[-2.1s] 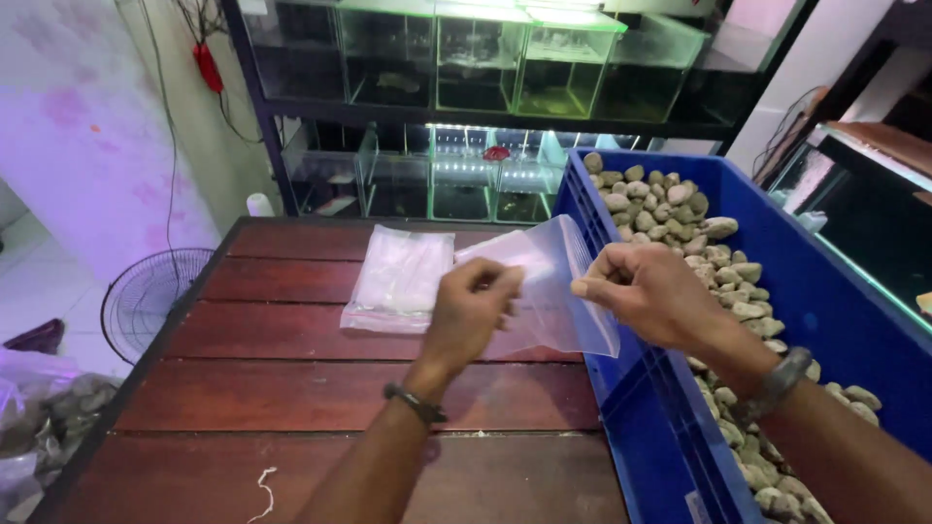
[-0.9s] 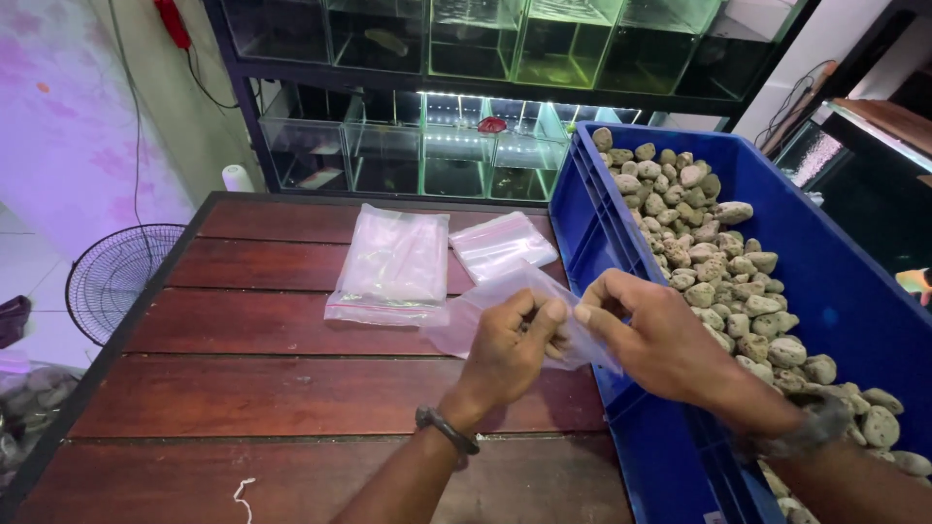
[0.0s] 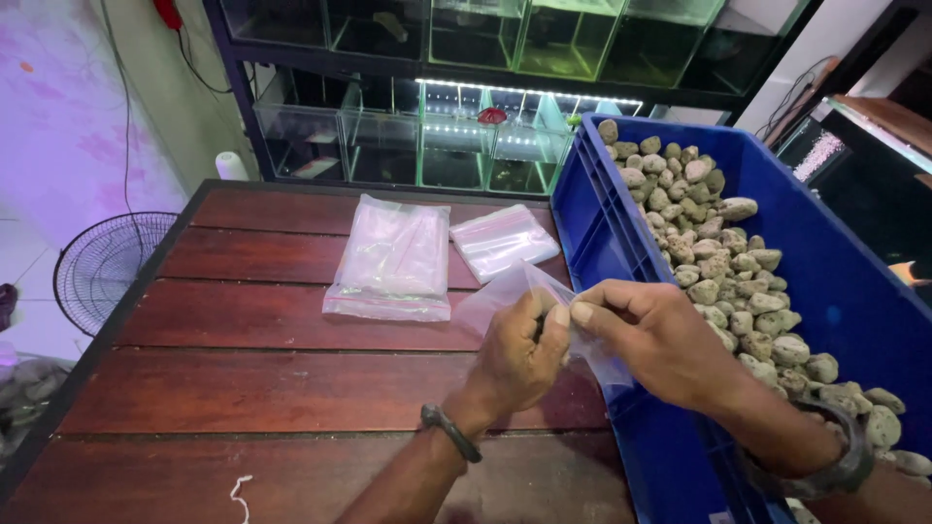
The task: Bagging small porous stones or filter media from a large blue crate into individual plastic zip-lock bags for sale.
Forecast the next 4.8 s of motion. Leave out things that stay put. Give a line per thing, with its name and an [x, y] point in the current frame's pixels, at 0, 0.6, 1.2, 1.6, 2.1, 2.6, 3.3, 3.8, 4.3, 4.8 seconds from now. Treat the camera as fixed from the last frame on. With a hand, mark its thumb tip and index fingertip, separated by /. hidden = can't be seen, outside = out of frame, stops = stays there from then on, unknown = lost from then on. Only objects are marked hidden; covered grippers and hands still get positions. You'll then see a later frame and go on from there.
clear zip-lock bag: [539, 317] [512, 314] [568, 327] [571, 359] [559, 395] [612, 351] [636, 347] [640, 363] [656, 362] [652, 372]
left hand: [562, 310]/[565, 331] [564, 322]/[560, 333] [533, 322]/[514, 336] [540, 332]/[520, 335] [550, 358]/[569, 356] [629, 346]/[596, 334] [639, 334]/[602, 312] [638, 340]/[596, 318] [647, 342]/[605, 319] [646, 347]/[601, 326]
right hand: [580, 308]/[573, 331] [580, 321]/[572, 337] [631, 287]/[646, 307] [609, 315]/[602, 314] [609, 394]/[572, 318] [652, 343]/[613, 269] [666, 293]/[683, 246] [679, 288]/[693, 260] [691, 290]/[702, 278] [701, 290]/[714, 283]

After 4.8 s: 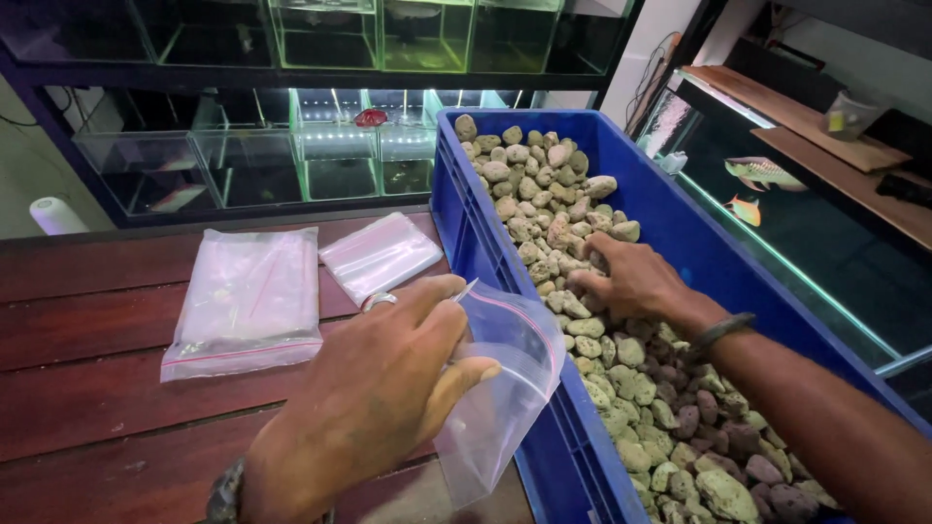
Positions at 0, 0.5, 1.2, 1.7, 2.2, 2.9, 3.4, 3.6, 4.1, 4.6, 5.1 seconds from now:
clear zip-lock bag: [502, 390] [496, 392] [474, 408] [474, 407] [476, 387] [510, 379] [514, 384] [512, 384] [509, 387] stops
handful of porous stones: [594, 266] [582, 267] [513, 234] [489, 278] [443, 435] [470, 441] [478, 444] [475, 446] [472, 449] stops
handful of porous stones: hidden hidden hidden hidden hidden hidden hidden hidden [589, 302] [571, 337] [602, 256]
left hand: [493, 365]/[447, 350] [489, 365]/[447, 341] [496, 353]/[466, 326] [493, 350]/[470, 324] [490, 348]/[461, 331] [516, 362]/[486, 343] [516, 368]/[484, 348] [508, 370]/[475, 359] [504, 368]/[481, 368] [500, 386]/[482, 387] [498, 375]/[483, 382]
right hand: [572, 275]/[584, 266] [566, 275]/[569, 271] [485, 227]/[481, 210] [470, 271]/[455, 296] [561, 187]/[542, 210] [564, 331]/[582, 285] [566, 331]/[571, 303] [572, 322]/[571, 285] [581, 315]/[571, 312] [560, 354]/[544, 320] [585, 260]/[579, 232]

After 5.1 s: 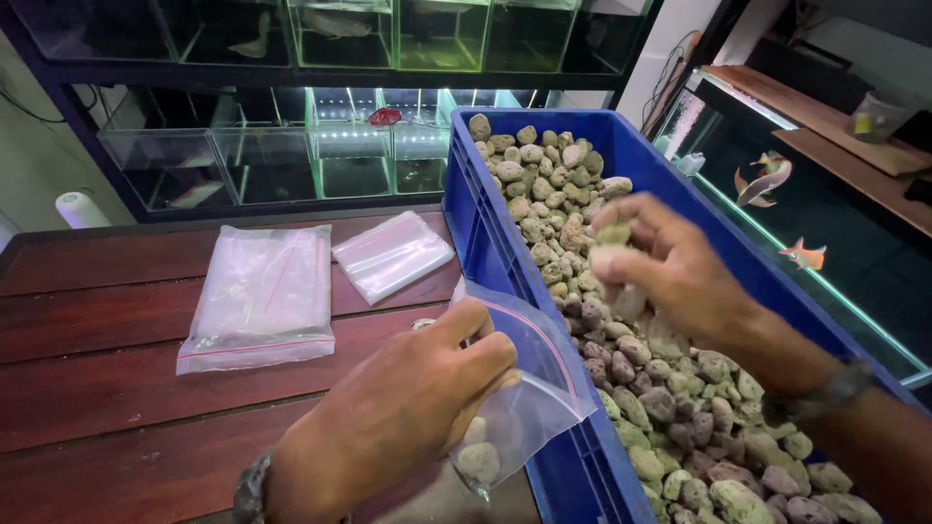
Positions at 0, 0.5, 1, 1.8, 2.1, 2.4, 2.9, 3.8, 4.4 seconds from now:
handful of porous stones: [615, 259] [536, 255] [520, 311] hidden hidden hidden hidden hidden hidden
right hand: [597, 262]/[591, 234] [509, 265]/[525, 218] [497, 340]/[488, 332] [545, 338]/[538, 315] [539, 330]/[555, 334] [556, 356]/[535, 326] [581, 313]/[582, 286] [527, 301]/[485, 287] [558, 421]/[556, 392]

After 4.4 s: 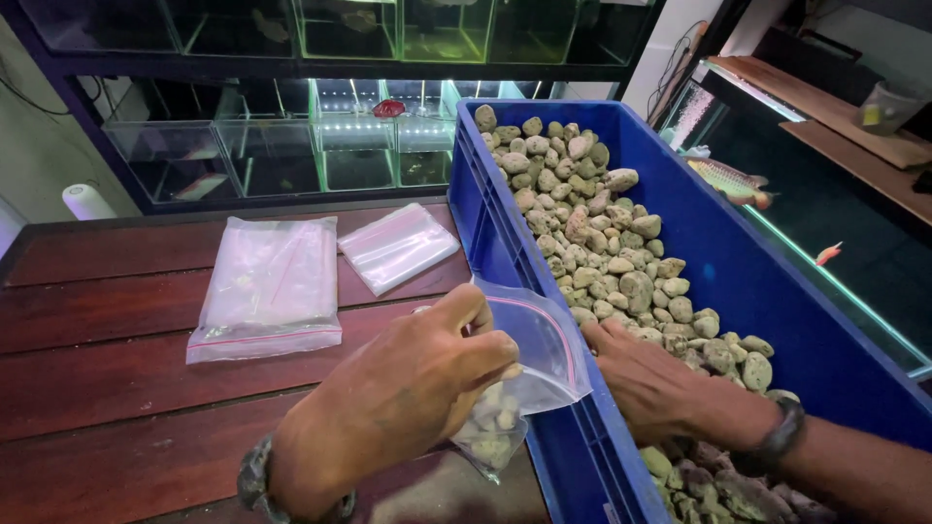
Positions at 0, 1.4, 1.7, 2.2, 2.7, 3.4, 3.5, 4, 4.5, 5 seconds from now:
clear zip-lock bag: [518, 381] [520, 381] [520, 382] [515, 385] [514, 387] [476, 396] [465, 407] [394, 470] [378, 501] [362, 456]
handful of porous stones: hidden hidden [603, 346] [565, 295] hidden hidden hidden hidden hidden hidden
left hand: [513, 375]/[498, 379] [516, 377]/[499, 378] [514, 375]/[495, 379] [509, 370]/[496, 378] [505, 369]/[488, 377] [428, 382]/[453, 352] [393, 365]/[410, 356] [301, 423]/[289, 415] [308, 454]/[284, 399] [302, 438]/[321, 435]
right hand: [563, 411]/[561, 383] [579, 380]/[587, 393] [595, 361]/[584, 360] [524, 318]/[533, 323] [506, 246]/[493, 296] [529, 408]/[525, 400] [525, 410]/[535, 413] [503, 394]/[507, 392] [451, 413]/[457, 364] [446, 397]/[442, 348]

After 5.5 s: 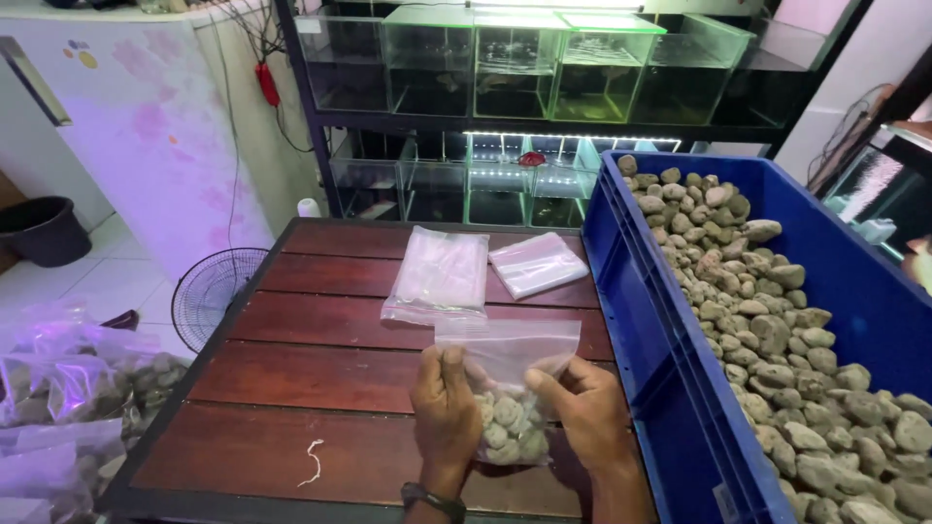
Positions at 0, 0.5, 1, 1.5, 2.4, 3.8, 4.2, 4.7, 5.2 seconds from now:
clear zip-lock bag: [507, 393] [511, 399] [509, 412] [514, 416] [509, 410] [479, 327] [319, 328] [112, 277] [123, 367]
left hand: [450, 349]/[470, 367] [480, 356]/[490, 356] [500, 371]/[498, 366] [511, 372]/[490, 360] [467, 360]/[462, 350] [419, 445]/[371, 376] [228, 432]/[198, 379] [22, 392]/outside [115, 410]/[83, 406]
right hand: [529, 376]/[529, 378] [571, 352]/[559, 364] [540, 370]/[537, 367] [533, 374]/[534, 372] [563, 363]/[569, 350] [456, 402]/[453, 356] [262, 402]/[256, 355] [24, 343]/[40, 309] [113, 379]/[78, 365]

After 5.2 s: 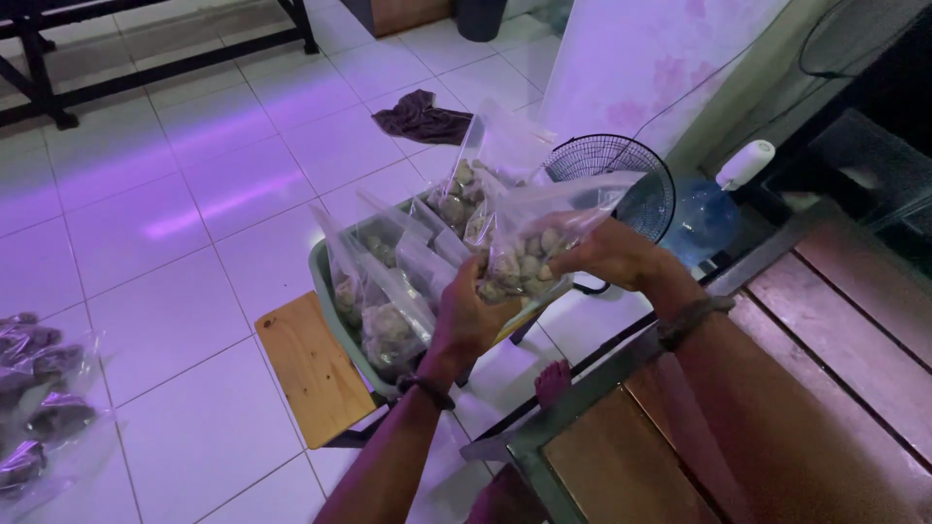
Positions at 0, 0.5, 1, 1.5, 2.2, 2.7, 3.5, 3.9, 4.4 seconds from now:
clear zip-lock bag: [536, 237] [522, 272] [521, 254] stops
left hand: [526, 298]/[501, 262] [528, 304]/[500, 298] [521, 313]/[493, 291] outside outside outside outside outside outside
right hand: [551, 272]/[531, 227] [544, 281]/[555, 278] [714, 331]/[714, 303] outside outside outside outside outside outside

